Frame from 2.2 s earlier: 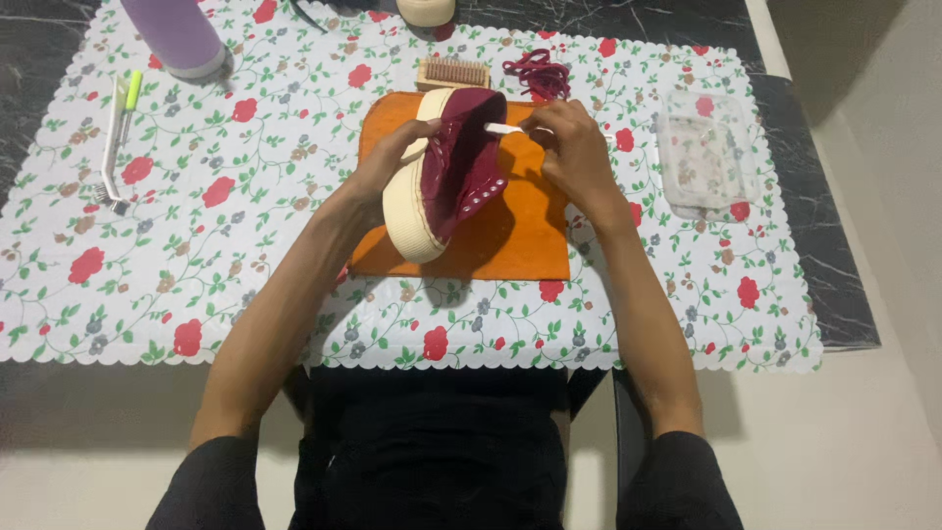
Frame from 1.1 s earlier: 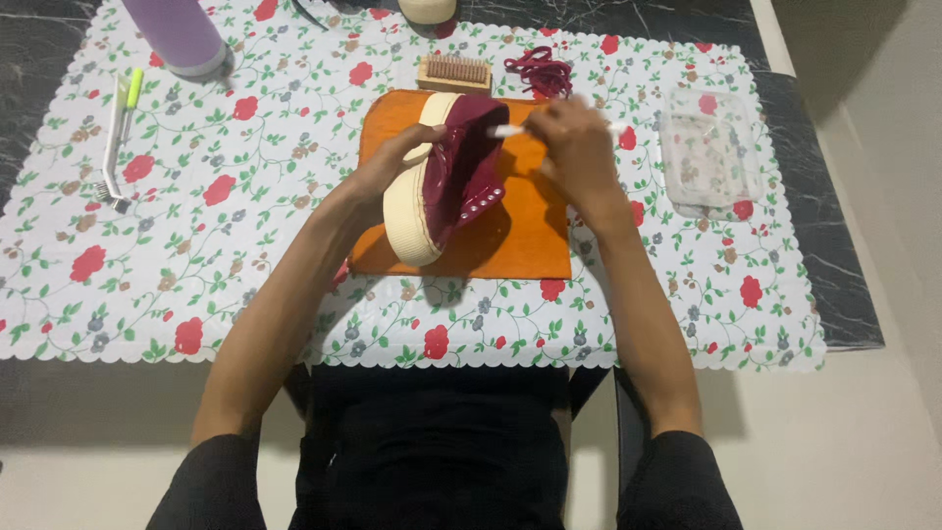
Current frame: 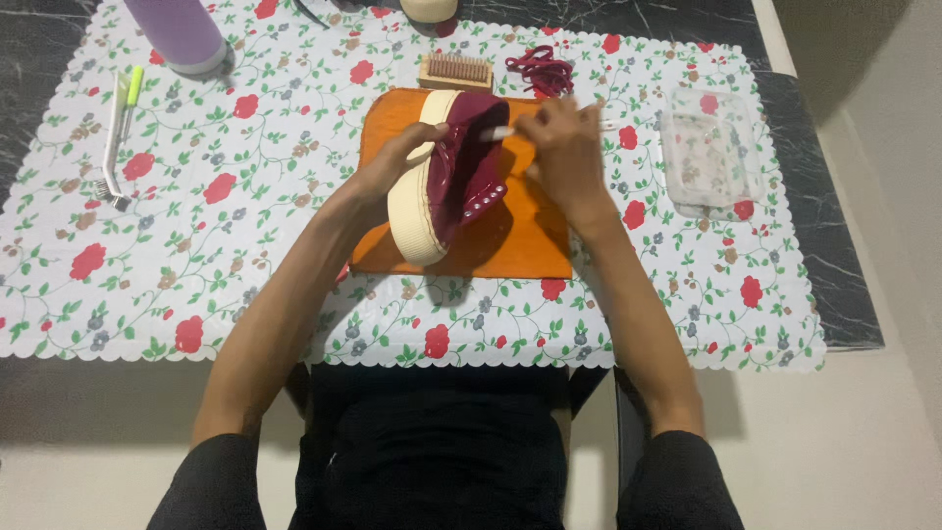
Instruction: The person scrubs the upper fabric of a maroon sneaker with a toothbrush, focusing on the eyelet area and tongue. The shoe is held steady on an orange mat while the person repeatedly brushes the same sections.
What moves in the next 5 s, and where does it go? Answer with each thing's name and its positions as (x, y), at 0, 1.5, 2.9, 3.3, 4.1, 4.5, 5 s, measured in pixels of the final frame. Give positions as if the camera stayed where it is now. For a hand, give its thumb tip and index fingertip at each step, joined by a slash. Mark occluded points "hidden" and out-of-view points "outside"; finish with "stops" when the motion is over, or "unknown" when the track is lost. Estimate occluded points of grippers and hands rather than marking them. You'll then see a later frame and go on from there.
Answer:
maroon sneaker without laces: (446, 174) (454, 184) (460, 184) (460, 186) (455, 180) (465, 189) (457, 184)
white toothbrush: (548, 130) (548, 129) (565, 120) (574, 120) (564, 119) (551, 127) (551, 130)
left hand: (442, 128)/(462, 138) (449, 135)/(469, 152) (456, 141)/(483, 162) (450, 140)/(472, 163) (448, 136)/(467, 157) (457, 141)/(477, 164) (447, 139)/(456, 142)
right hand: (524, 151)/(511, 139) (540, 140)/(525, 119) (564, 124)/(538, 112) (547, 111)/(532, 110) (568, 123)/(541, 106) (554, 115)/(535, 112) (535, 125)/(529, 113)

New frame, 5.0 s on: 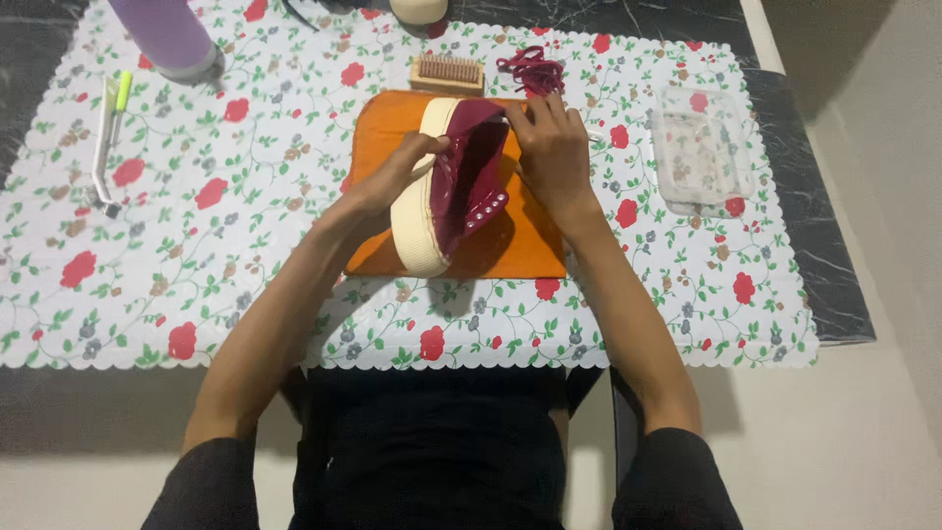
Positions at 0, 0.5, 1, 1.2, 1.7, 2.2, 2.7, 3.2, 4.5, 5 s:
maroon sneaker without laces: (447, 184) (437, 177) (450, 184) (442, 180) (442, 180) (447, 181) (443, 176) (437, 173) (442, 176) (435, 168)
left hand: (436, 139)/(446, 142) (434, 134)/(448, 133) (447, 138)/(459, 137) (435, 139)/(442, 137) (439, 135)/(450, 131) (447, 139)/(453, 127) (446, 137)/(446, 119) (435, 131)/(441, 116) (461, 129)/(431, 115) (448, 127)/(426, 109)
right hand: (524, 124)/(518, 112) (553, 125)/(537, 120) (531, 129)/(521, 122) (531, 125)/(535, 121) (540, 122)/(532, 121) (533, 133)/(522, 122) (527, 128)/(529, 121) (539, 126)/(539, 124) (516, 126)/(518, 127) (524, 123)/(528, 128)

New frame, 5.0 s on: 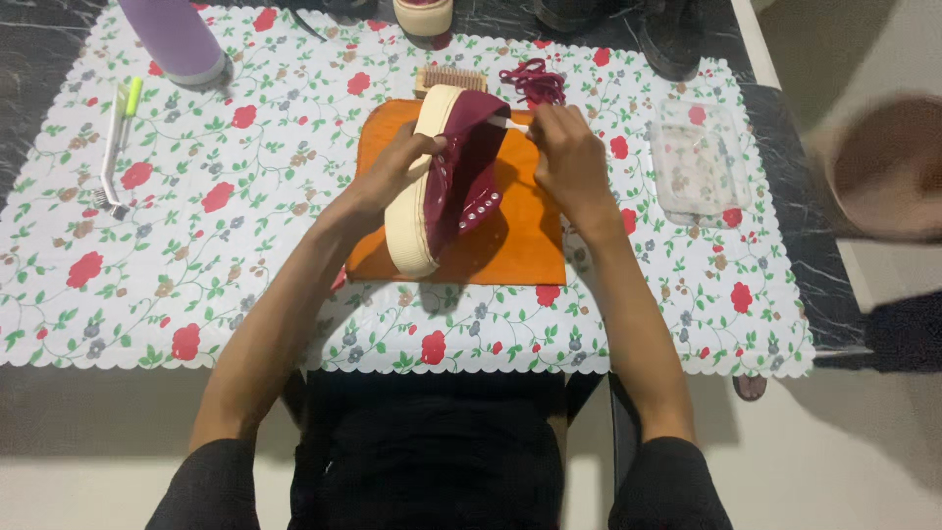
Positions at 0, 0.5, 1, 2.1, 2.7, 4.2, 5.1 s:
left hand: (457, 137)/(435, 120) (468, 141)/(441, 120) (469, 147)/(439, 123) (466, 146)/(437, 116) (464, 145)/(436, 111) (444, 153)/(448, 119) (432, 141)/(441, 105)

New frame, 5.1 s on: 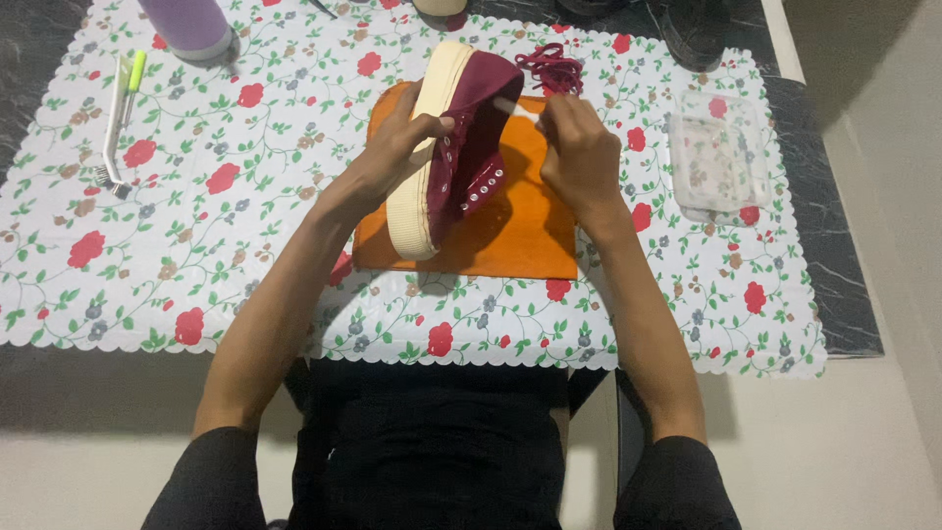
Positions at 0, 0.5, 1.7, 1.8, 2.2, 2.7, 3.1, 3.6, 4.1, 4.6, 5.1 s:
maroon sneaker without laces: (449, 147) (451, 133) (460, 151) (461, 155) (457, 167) (447, 175) (455, 177) (448, 178) (450, 192) (444, 194) (455, 101)
white toothbrush: (553, 127) (532, 157) (543, 143) (568, 124) (590, 115) (596, 114) (587, 111) (593, 108) (534, 137) (536, 158) (586, 122)
left hand: (449, 123)/(458, 85) (443, 114)/(448, 66) (460, 131)/(462, 89) (466, 130)/(461, 84) (456, 126)/(460, 139) (437, 116)/(459, 145) (440, 118)/(460, 168) (441, 121)/(464, 174) (461, 132)/(482, 178) (429, 95)/(483, 133) (465, 175)/(465, 157)
right hand: (558, 124)/(553, 128) (529, 154)/(531, 157) (544, 153)/(534, 152) (561, 124)/(548, 124) (574, 98)/(559, 110) (572, 100)/(564, 107) (573, 100)/(560, 103) (561, 98)/(557, 108) (493, 157)/(501, 116) (500, 136)/(518, 147) (546, 100)/(559, 131)

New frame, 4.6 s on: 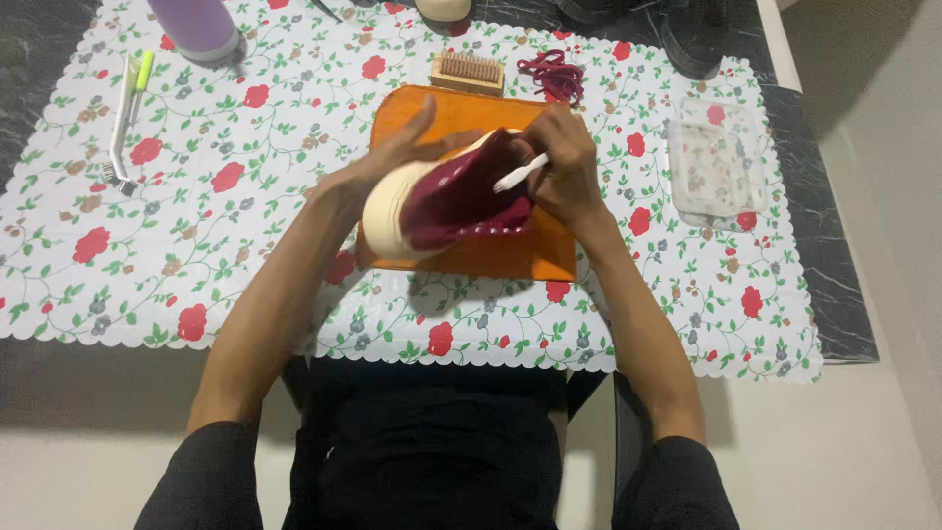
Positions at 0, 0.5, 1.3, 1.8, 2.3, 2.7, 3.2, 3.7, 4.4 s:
maroon sneaker without laces: (449, 196) (460, 106) (448, 87) (457, 93) (460, 93) (462, 94) stops
white toothbrush: (539, 162) (588, 127) (562, 115) (537, 129) (535, 129) (526, 131) (547, 120) (533, 132) (524, 131)
left hand: (437, 99)/(488, 137) (468, 178)/(469, 160) (398, 81)/(443, 76) (413, 82)/(454, 89) (417, 85)/(462, 95) (421, 84)/(462, 94) (421, 83)/(460, 93) (432, 86)/(470, 87) (424, 85)/(459, 88)
right hand: (504, 140)/(521, 151) (549, 105)/(561, 135) (573, 112)/(559, 108) (529, 125)/(522, 122) (521, 116)/(510, 107) (520, 119)/(507, 106) (549, 113)/(523, 106) (525, 125)/(512, 121) (530, 127)/(508, 115)

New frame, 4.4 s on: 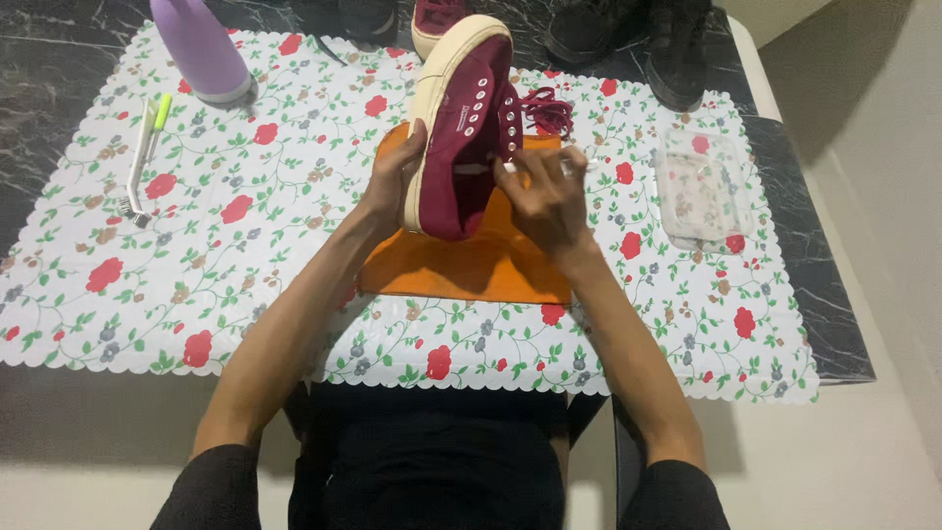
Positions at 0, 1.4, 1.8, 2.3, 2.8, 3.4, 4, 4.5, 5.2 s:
white toothbrush: (515, 166) (510, 191) (509, 197) (512, 181) (519, 172) (510, 187) (517, 176) (513, 183) (514, 173)
left hand: (422, 128)/(455, 128) (428, 117)/(453, 128) (414, 119)/(435, 116) (421, 120)/(441, 115) (426, 123)/(449, 121) (425, 121)/(455, 130) (435, 131)/(464, 147) (432, 130)/(455, 138) (437, 129)/(462, 141)
right hand: (520, 163)/(499, 153) (511, 180)/(506, 193) (496, 194)/(493, 202) (504, 187)/(496, 197) (513, 170)/(507, 176) (508, 195)/(492, 192) (522, 178)/(508, 169) (503, 189)/(493, 180) (523, 187)/(505, 161)

